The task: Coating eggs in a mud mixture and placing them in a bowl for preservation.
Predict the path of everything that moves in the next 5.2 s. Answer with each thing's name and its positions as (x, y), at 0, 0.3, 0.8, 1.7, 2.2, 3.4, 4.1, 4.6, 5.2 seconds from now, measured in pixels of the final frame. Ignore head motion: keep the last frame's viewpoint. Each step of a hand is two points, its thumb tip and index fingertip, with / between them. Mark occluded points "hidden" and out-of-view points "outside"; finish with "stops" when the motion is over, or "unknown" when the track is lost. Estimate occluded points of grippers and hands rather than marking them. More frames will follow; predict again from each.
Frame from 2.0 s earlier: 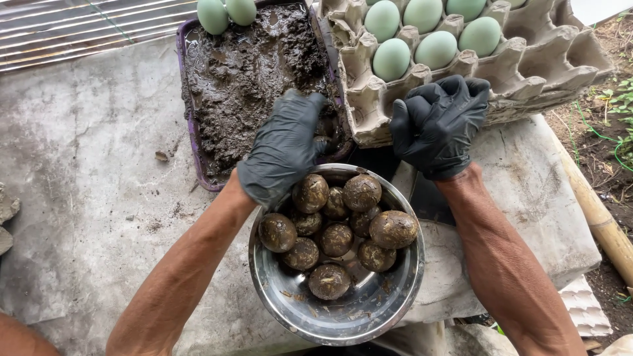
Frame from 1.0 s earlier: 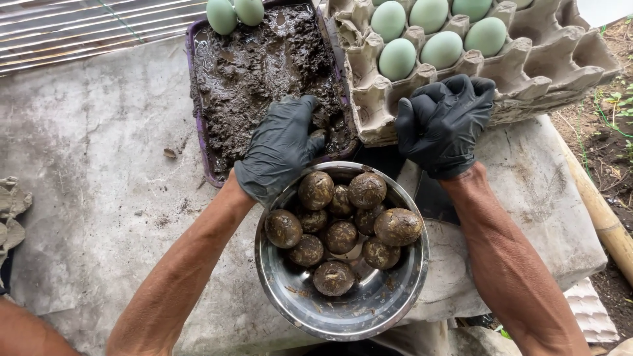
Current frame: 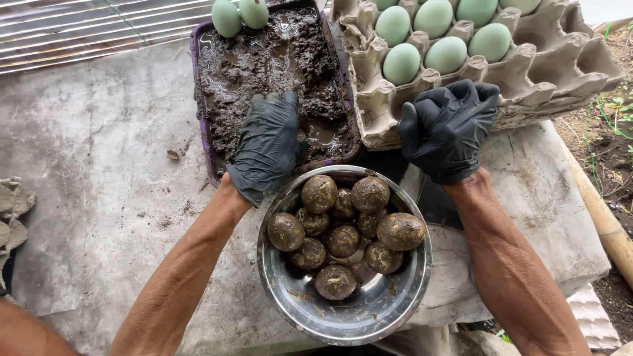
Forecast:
mud-coated egg: (300, 132) (300, 122) (301, 103) (264, 92) (250, 97) (300, 99) (282, 89) (294, 102) (281, 89)
left hand: (317, 137)/(313, 111) (317, 141)/(319, 112) (318, 110)/(318, 90) (275, 89)/(278, 89) (249, 95)/(262, 88) (306, 111)/(273, 71) (283, 72)/(274, 63) (291, 94)/(282, 77) (307, 98)/(273, 61)

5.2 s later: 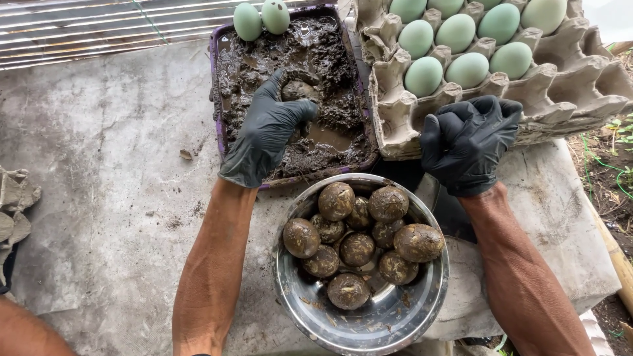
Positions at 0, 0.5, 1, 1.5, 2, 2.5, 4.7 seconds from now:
mud-coated egg: (298, 95) (294, 101) (289, 105) (295, 93) (303, 90) (304, 87) (299, 79)
left hand: (325, 106)/(290, 68) (303, 92)/(300, 90) (296, 87)/(285, 87) (310, 125)/(296, 82) (297, 80)/(305, 65) (288, 68)/(306, 70) (281, 73)/(294, 68)

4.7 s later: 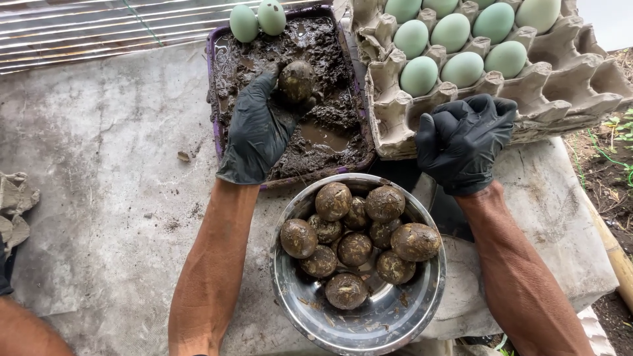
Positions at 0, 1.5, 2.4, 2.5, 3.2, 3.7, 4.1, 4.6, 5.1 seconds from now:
mud-coated egg: (296, 80) (294, 92) (301, 79) (304, 77) (304, 80) (298, 89) (301, 84) (384, 184) (385, 241)
left hand: (278, 74)/(292, 69) (313, 82)/(291, 75) (299, 68)/(311, 77) (301, 65)/(312, 76) (305, 65)/(314, 72) (308, 64)/(316, 68) (306, 64)/(312, 67) (388, 206)/(406, 164) (433, 268)/(425, 282)

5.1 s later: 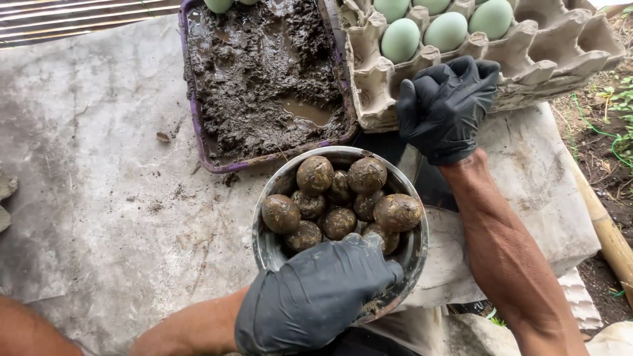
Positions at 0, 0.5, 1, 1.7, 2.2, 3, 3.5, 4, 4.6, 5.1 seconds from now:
mud-coated egg: (368, 215) (372, 260) (368, 272) stops
pale green egg with mud on it: outside outside outside (265, 12) (280, 43) (290, 67) (282, 65) (283, 77) (273, 85) (265, 92)
left hand: (412, 237)/(405, 251) (369, 294)/(374, 287) (291, 40)/(290, 19) (262, 0)/outside (269, 30)/(268, 30) (292, 74)/(279, 45) (295, 83)/(284, 48) (291, 92)/(293, 52) (278, 68)/(268, 53) (261, 101)/(271, 83)

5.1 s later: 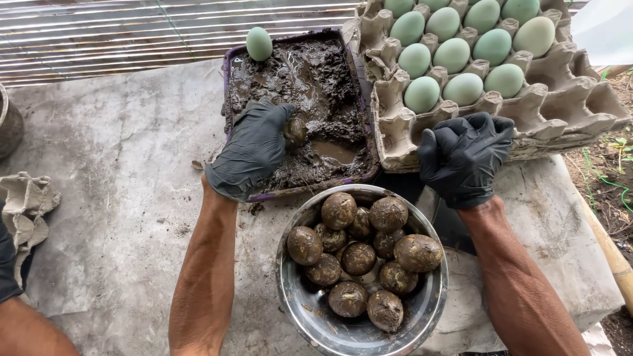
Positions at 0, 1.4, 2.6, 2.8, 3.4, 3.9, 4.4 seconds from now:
pale green egg with mud on it: (294, 132) (300, 161) (305, 159) (305, 156) (310, 123) (310, 117) (299, 107)
left hand: (290, 139)/(300, 124) (313, 160)/(305, 155) (310, 155)/(302, 152) (308, 161)/(300, 157) (316, 130)/(330, 111) (299, 91)/(319, 93) (303, 100)/(298, 101)

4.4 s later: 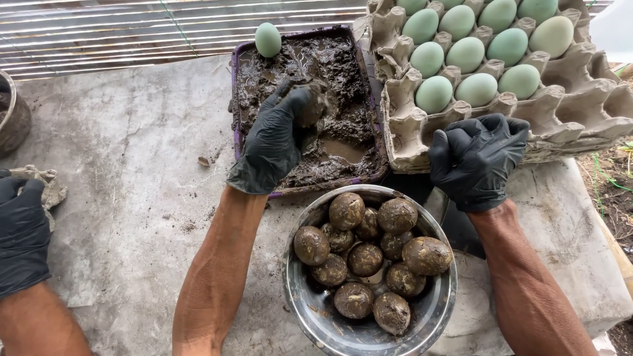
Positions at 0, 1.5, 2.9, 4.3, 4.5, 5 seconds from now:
pale green egg with mud on it: (309, 105) (312, 89) (299, 91) (309, 105) (307, 99) (315, 105)
left hand: (313, 98)/(308, 98) (309, 111)/(303, 73) (315, 107)/(308, 72) (324, 105)/(324, 98) (321, 103)/(312, 106) (312, 86)/(322, 106)

